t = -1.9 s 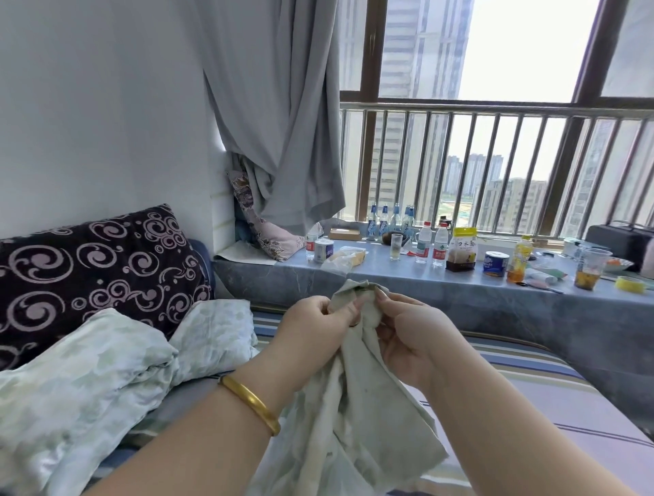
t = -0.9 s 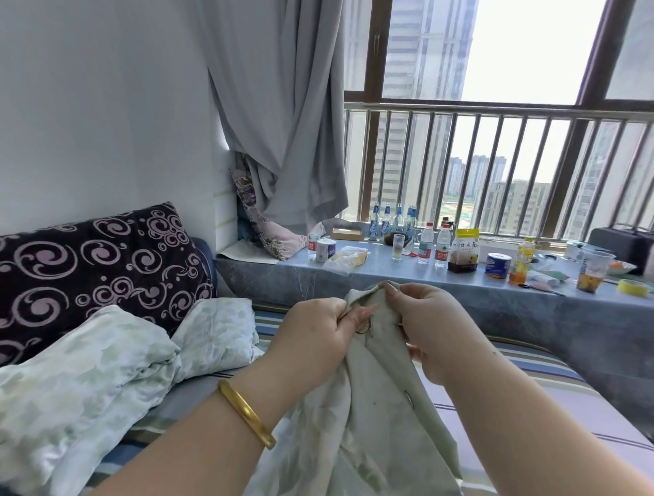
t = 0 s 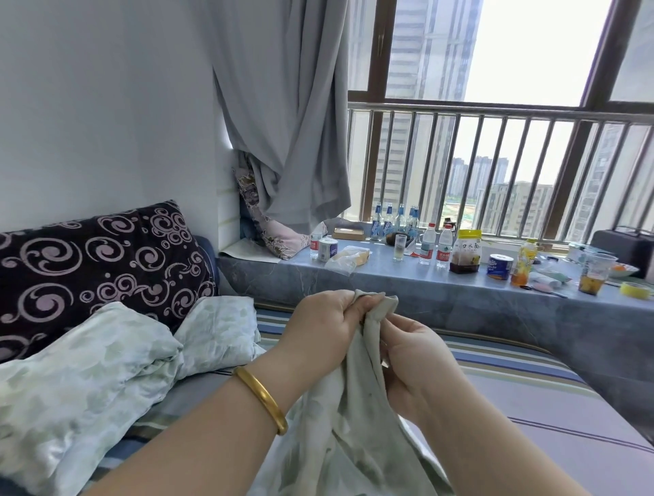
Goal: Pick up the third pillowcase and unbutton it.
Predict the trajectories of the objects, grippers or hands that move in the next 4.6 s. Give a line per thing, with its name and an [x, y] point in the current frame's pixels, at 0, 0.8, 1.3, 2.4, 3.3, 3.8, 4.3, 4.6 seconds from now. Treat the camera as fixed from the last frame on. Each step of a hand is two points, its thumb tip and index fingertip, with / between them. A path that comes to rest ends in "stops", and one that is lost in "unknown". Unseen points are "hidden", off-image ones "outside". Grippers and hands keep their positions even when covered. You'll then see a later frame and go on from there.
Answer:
pale green leaf-print pillowcase: [347, 419] [357, 416] [337, 426] [342, 443] [344, 437] [346, 441] [336, 448] [340, 456]
left hand: [376, 289]/[370, 315] [373, 278]/[378, 314] [348, 272]/[350, 296] [350, 319]/[343, 344] [378, 329]/[356, 364] [364, 335]/[344, 364] [365, 330]/[340, 358] [371, 330]/[357, 361]
right hand: [362, 305]/[347, 317] [367, 294]/[368, 304] [334, 343]/[345, 339] [360, 345]/[359, 341] [370, 331]/[369, 327] [375, 334]/[369, 331] [375, 343]/[364, 332] [366, 344]/[357, 349]

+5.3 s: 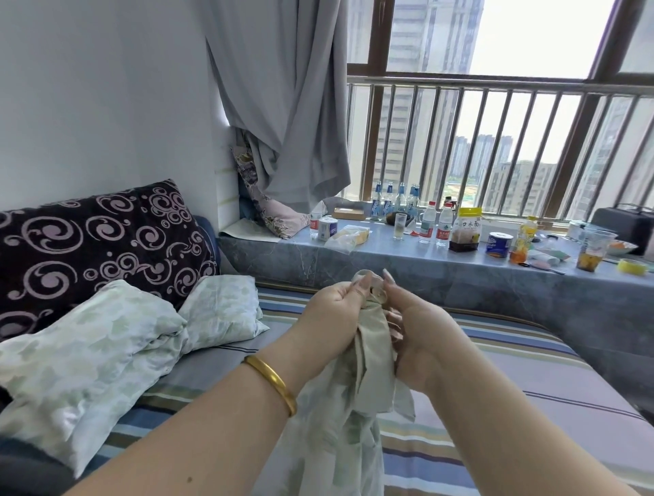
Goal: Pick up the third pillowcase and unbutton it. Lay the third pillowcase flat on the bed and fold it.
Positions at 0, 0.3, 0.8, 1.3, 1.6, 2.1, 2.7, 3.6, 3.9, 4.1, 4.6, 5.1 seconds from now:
pale green leaf-print pillowcase: [342, 404] [333, 395] [319, 366] [272, 315] [312, 276] [439, 334] [508, 407] [380, 412] [366, 414] [362, 413] [366, 394] [390, 408]
left hand: [369, 275]/[383, 299] [329, 275]/[341, 266] [290, 265]/[301, 260] [180, 187]/[182, 181] [268, 142]/[276, 128] [417, 260]/[424, 259] [488, 359]/[492, 361] [358, 357]/[341, 380] [318, 368]/[298, 386] [313, 366]/[301, 373] [326, 329]/[314, 328] [407, 373]/[404, 361]
right hand: [374, 271]/[357, 301] [362, 273]/[351, 283] [311, 250]/[314, 245] [257, 161]/[271, 180] [349, 108]/[354, 134] [490, 265]/[479, 269] [567, 376]/[559, 392] [379, 359]/[374, 352] [355, 366]/[362, 371] [356, 365]/[370, 368] [375, 336]/[382, 332] [431, 369]/[432, 364]

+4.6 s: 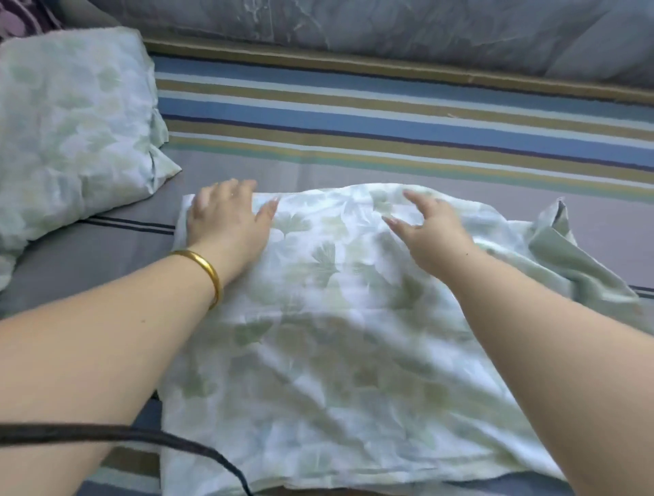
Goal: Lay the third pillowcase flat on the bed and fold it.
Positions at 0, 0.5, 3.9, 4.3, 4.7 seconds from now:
pale green leaf-print pillowcase: [353, 337] [397, 350] [338, 304] [348, 313] [364, 287]
left hand: [273, 198]/[252, 186] [443, 297]/[440, 258] [214, 277]/[259, 293] [295, 376]/[320, 351] [336, 276]/[347, 267]
right hand: [386, 213]/[402, 190] [491, 270]/[494, 246] [482, 262]/[432, 276] [400, 376]/[383, 346] [413, 317]/[399, 309]

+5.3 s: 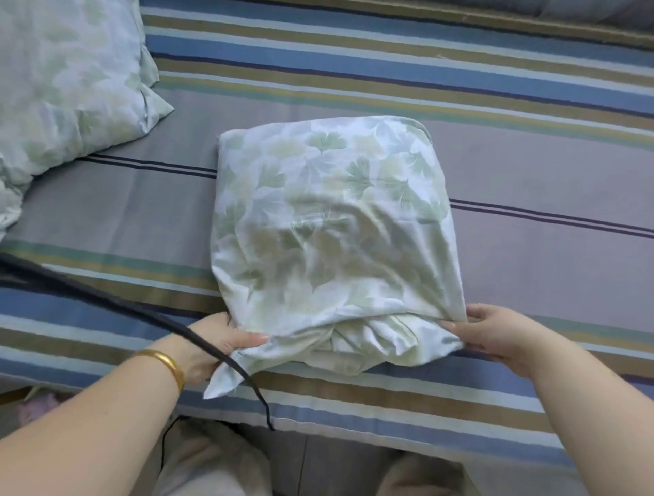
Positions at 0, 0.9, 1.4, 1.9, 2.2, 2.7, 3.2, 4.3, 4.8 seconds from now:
pale green leaf-print pillowcase: [337, 245] [342, 248] [341, 255] [341, 208] [338, 113] [358, 257] [350, 248] [337, 252] [150, 274]
left hand: [273, 342]/[277, 327] [261, 338]/[240, 315] [250, 227]/[247, 237] [251, 168]/[264, 173] [191, 100]/[214, 84] [250, 275]/[264, 259] [254, 230]/[263, 254] [252, 164]/[282, 200] outside/[28, 226]
right hand: [432, 330]/[435, 319] [413, 357]/[449, 309] [391, 227]/[410, 230] [421, 153]/[401, 179] [462, 72]/[445, 46] [457, 268]/[436, 259] [511, 163]/[482, 183] [392, 170]/[343, 197] [120, 192]/[141, 221]

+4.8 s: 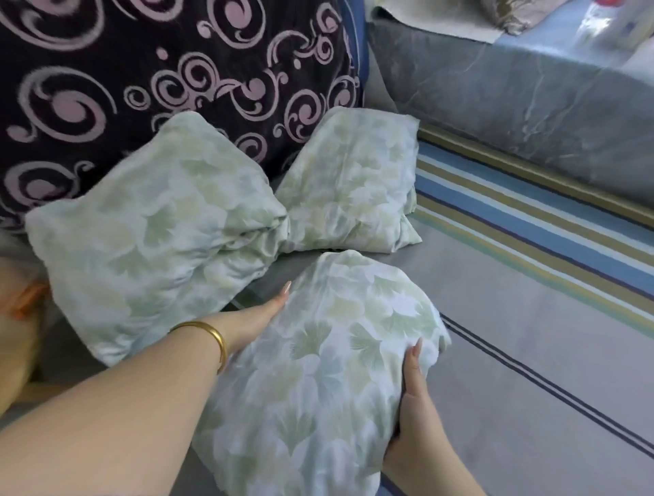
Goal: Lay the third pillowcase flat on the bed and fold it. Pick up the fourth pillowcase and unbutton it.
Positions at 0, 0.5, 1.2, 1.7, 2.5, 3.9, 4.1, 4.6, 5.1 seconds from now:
pale green leaf-print pillowcase: [322, 373] [283, 305] stops
pale green leaf-print pillowcase: [353, 182] [353, 182] [359, 188] [479, 292] [552, 452] hidden hidden hidden hidden
left hand: [294, 278]/[284, 299] [330, 213]/[323, 216] [351, 173]/[351, 189] [496, 266]/[487, 271] [521, 334]/[515, 356] unknown
right hand: [409, 337]/[378, 347] [424, 251]/[417, 276] [376, 184]/[380, 193] [565, 274]/[531, 272] outside/[636, 443] unknown

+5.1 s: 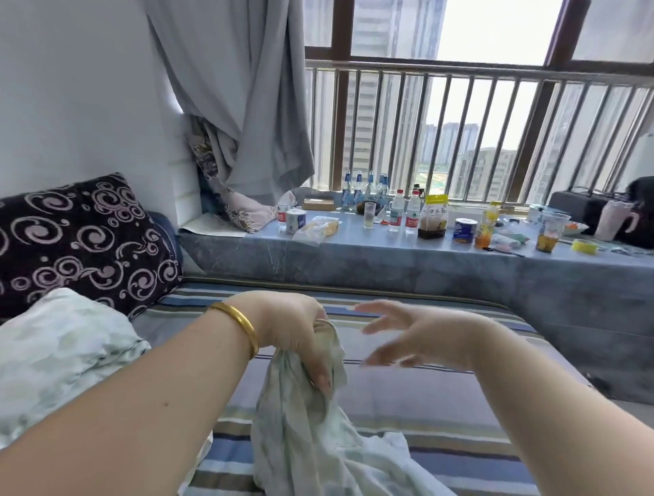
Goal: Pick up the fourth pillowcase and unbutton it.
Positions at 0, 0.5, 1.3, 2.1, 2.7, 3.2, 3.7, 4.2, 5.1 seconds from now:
pale green leaf-print pillowcase: [312, 435] [328, 366] [339, 398] [338, 406] [337, 411] [337, 411] [337, 413] [333, 415] [333, 418]
left hand: [330, 392]/[328, 362] [312, 244]/[315, 243] [373, 276]/[359, 315] [335, 301]/[341, 306] [325, 299]/[325, 298] [327, 290]/[326, 295] [316, 301]/[340, 296] [348, 301]/[338, 297] [344, 305]/[326, 298]
right hand: [365, 365]/[349, 318] [348, 273]/[346, 287] [355, 287]/[346, 296] [349, 289]/[344, 299] [332, 320]/[345, 319] [339, 303]/[343, 313] [339, 300]/[349, 312] [348, 308]/[343, 305] [340, 294]/[338, 296]

